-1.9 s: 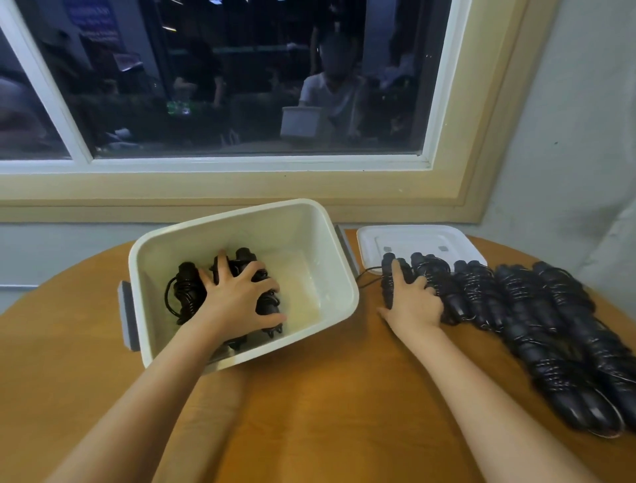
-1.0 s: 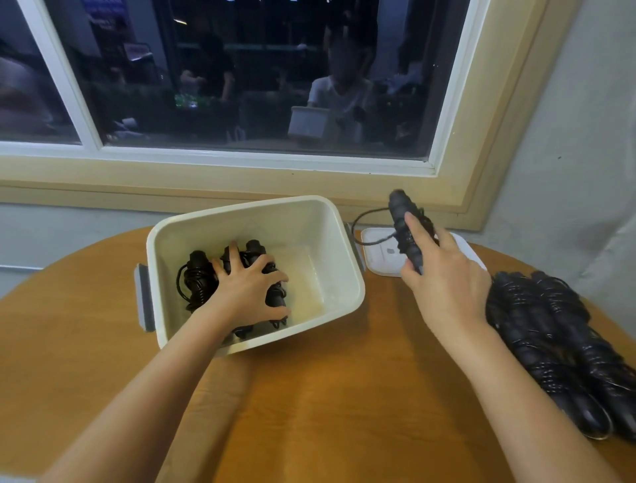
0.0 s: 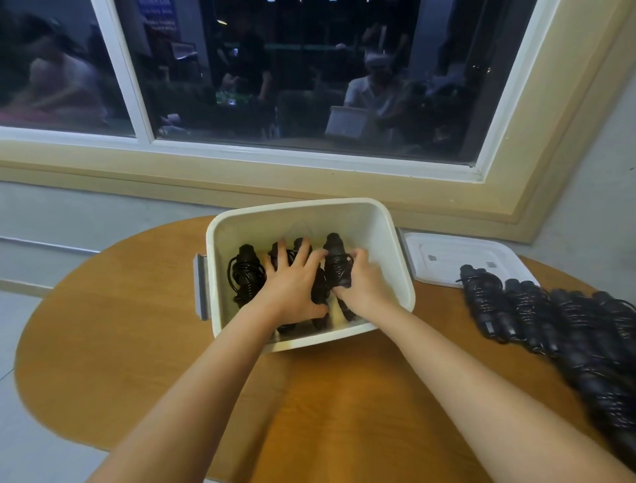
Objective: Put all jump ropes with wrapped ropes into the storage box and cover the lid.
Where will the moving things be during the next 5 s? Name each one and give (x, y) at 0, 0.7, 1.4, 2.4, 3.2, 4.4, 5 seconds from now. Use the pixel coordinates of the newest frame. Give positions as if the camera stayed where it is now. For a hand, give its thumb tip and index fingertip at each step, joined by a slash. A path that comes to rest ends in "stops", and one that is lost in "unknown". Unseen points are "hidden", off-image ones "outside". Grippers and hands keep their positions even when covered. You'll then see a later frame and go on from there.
cream plastic storage box: (308, 272) (302, 272) (295, 267) (285, 283) (286, 282) (282, 285) (291, 285)
black wrapped jump rope: (339, 271) (348, 275) (347, 281) stops
black wrapped jump rope: (489, 302) (489, 302) (489, 302) (486, 292) (371, 252) (353, 273) (360, 278)
left hand: (328, 303)/(327, 247) (343, 274)/(341, 246) (359, 287)/(352, 265) (356, 305)/(356, 270) (355, 304)/(356, 264) (363, 295)/(350, 235) (371, 311)/(357, 242)
right hand: (336, 285)/(348, 251) (366, 315)/(373, 323) (352, 316)/(388, 314) (453, 292)/(489, 265) (357, 263)/(390, 204) (373, 300)/(365, 292) (372, 334)/(371, 329)

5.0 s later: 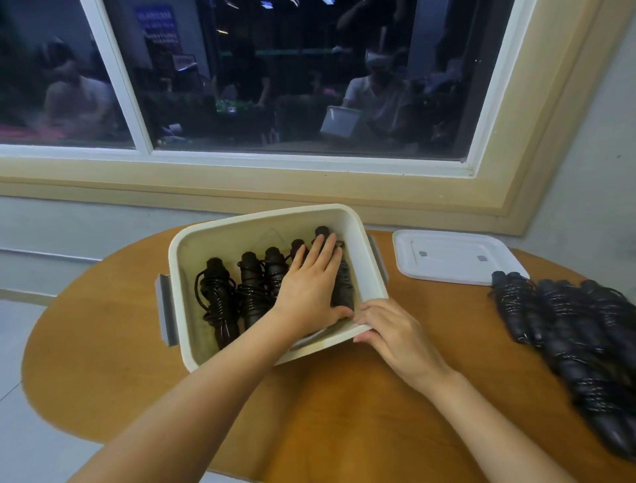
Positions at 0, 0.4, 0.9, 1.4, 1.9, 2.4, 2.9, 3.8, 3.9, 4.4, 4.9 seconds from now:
cream plastic storage box: (275, 284) (284, 271) (270, 277) (274, 280) (294, 262) (274, 271) (272, 276) (302, 275) (328, 277) (429, 279) (432, 280)
black wrapped jump rope: (338, 274) (343, 272) (335, 273) (340, 275) (362, 280) (339, 271) (330, 269) (501, 290) stops
black wrapped jump rope: (591, 390) (591, 390) (591, 390) (591, 390) (591, 390) (591, 390) (591, 390) (591, 390) (591, 390) (591, 390) (572, 376)
left hand: (354, 306)/(339, 240) (357, 302)/(346, 238) (350, 304)/(339, 240) (347, 311)/(344, 234) (364, 308)/(373, 239) (347, 294)/(338, 230) (319, 304)/(303, 239) (340, 296)/(336, 257) (351, 303)/(347, 265) (440, 324)/(418, 294) (439, 323)/(415, 292)
right hand: (351, 328)/(354, 324) (356, 325)/(354, 321) (339, 327)/(342, 319) (335, 344)/(347, 338) (349, 339)/(353, 338) (335, 323)/(344, 326) (312, 300)/(323, 247) (392, 337)/(396, 334) (411, 342)/(416, 337) (501, 355)/(495, 310) (555, 390)/(591, 335)

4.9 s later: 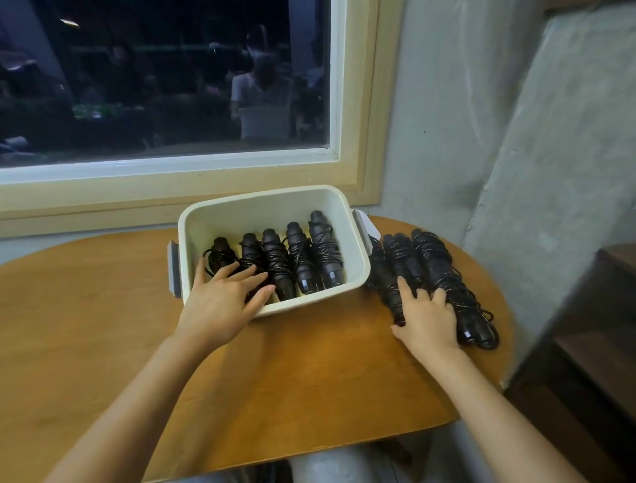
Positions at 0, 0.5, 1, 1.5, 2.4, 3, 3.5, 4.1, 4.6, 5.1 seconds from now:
cream plastic storage box: (271, 251) (269, 251) (269, 252) (276, 254) (272, 254) (275, 253) (274, 255) (276, 255) (276, 257) (258, 250)
black wrapped jump rope: (405, 304) (378, 246) (209, 258) (214, 260) (217, 259) (209, 259) (199, 253) stops
black wrapped jump rope: (467, 311) (467, 311) (467, 311) (467, 311) (445, 309) (278, 241) (258, 258) (263, 255) (248, 252) (217, 252)
left hand: (270, 285)/(270, 267) (276, 287)/(252, 235) (257, 281)/(218, 219) (242, 284)/(233, 245) (241, 284)/(234, 248) (249, 277)/(218, 230) (256, 264)/(220, 221) (282, 266)/(261, 237) (275, 271)/(264, 251) (262, 261)/(249, 243)
right hand: (389, 316)/(404, 268) (361, 250)/(398, 216) (219, 255)/(222, 230) (254, 246)/(243, 241) (415, 292)/(457, 263) (256, 243)/(281, 214) (264, 241)/(262, 234) (281, 276)/(293, 296) (276, 312)/(301, 311) (312, 286)/(308, 265)

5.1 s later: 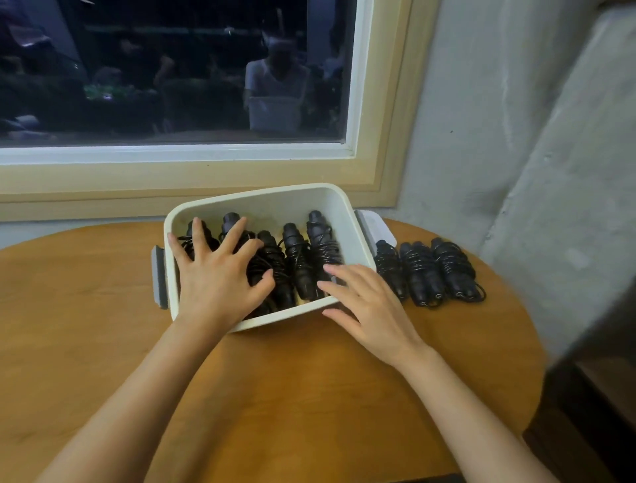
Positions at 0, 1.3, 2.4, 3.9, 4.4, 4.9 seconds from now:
cream plastic storage box: (266, 257) (243, 259) (241, 267) stops
black wrapped jump rope: (391, 268) (382, 228) (236, 257) (246, 252) (234, 246) (234, 246)
black wrapped jump rope: (422, 273) (422, 273) (422, 273) (402, 271) (296, 246) (293, 258)
left hand: (271, 270)/(257, 247) (245, 275)/(236, 249) (275, 265)/(271, 237) (273, 276)/(266, 248) (268, 269)/(253, 227) (268, 276)/(253, 232)
right hand: (325, 302)/(321, 277) (376, 231)/(403, 206) (282, 253)/(278, 231) (389, 263)/(406, 256) (287, 250)/(309, 215) (283, 276)/(308, 236)

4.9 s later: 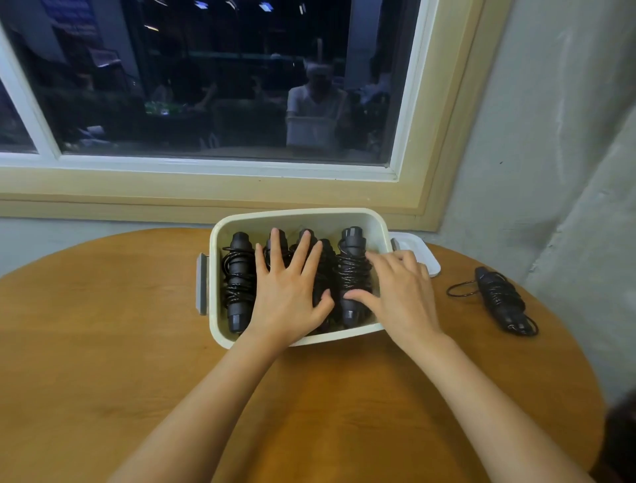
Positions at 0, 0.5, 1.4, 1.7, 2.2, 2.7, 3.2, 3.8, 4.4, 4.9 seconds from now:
cream plastic storage box: (301, 277) (304, 270) (305, 285) (304, 292) (301, 283) (299, 278) (299, 277) (300, 275) (302, 277) (295, 280)
black wrapped jump rope: (353, 274) (356, 270) (358, 274) (353, 276) (340, 268) (331, 272) (327, 267) stops
black wrapped jump rope: (503, 300) (503, 300) (503, 300) (503, 300) (503, 300) (503, 300) (503, 300) (491, 293) (399, 248) (364, 255)
left hand: (330, 289)/(315, 246) (362, 266)/(356, 226) (370, 249)/(350, 220) (378, 270)/(368, 257) (379, 285)/(362, 268) (354, 292)/(344, 256) (361, 290)/(345, 259) (358, 288)/(345, 259) (360, 295)/(345, 236) (358, 297)/(334, 233)
right hand: (343, 290)/(367, 254) (361, 321)/(368, 256) (380, 337)/(389, 342) (383, 344)/(385, 343) (379, 336)/(387, 336) (374, 329)/(384, 328) (456, 285)/(462, 264) (478, 308)/(494, 274) (402, 290)/(390, 237) (357, 273)/(377, 234)

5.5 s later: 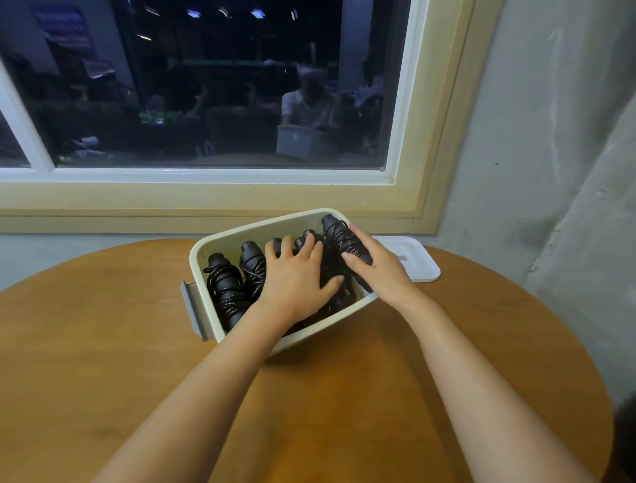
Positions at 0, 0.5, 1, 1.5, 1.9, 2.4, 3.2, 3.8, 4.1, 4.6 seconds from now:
cream plastic storage box: (284, 284) (277, 292) (324, 333) (324, 333) (324, 333) (324, 333) (324, 333) (319, 312) stops
black wrapped jump rope: (348, 249) (331, 237) (310, 243) (318, 250) (311, 245) stops
left hand: (344, 271)/(322, 233) (301, 263)/(284, 232) (320, 260)/(297, 217) (330, 271)/(312, 239) (325, 269)/(309, 243) (317, 293)/(300, 263) (316, 260)/(301, 236) (307, 245)/(288, 227) (313, 258)/(298, 235) (314, 262)/(301, 238)
right hand: (345, 252)/(351, 222) (327, 239)/(337, 219) (331, 247)/(333, 219) (328, 266)/(337, 241) (332, 265)/(334, 243) (332, 291)/(341, 265) (323, 266)/(337, 242) (347, 223)/(344, 215) (378, 274)/(376, 256) (404, 289)/(408, 291)

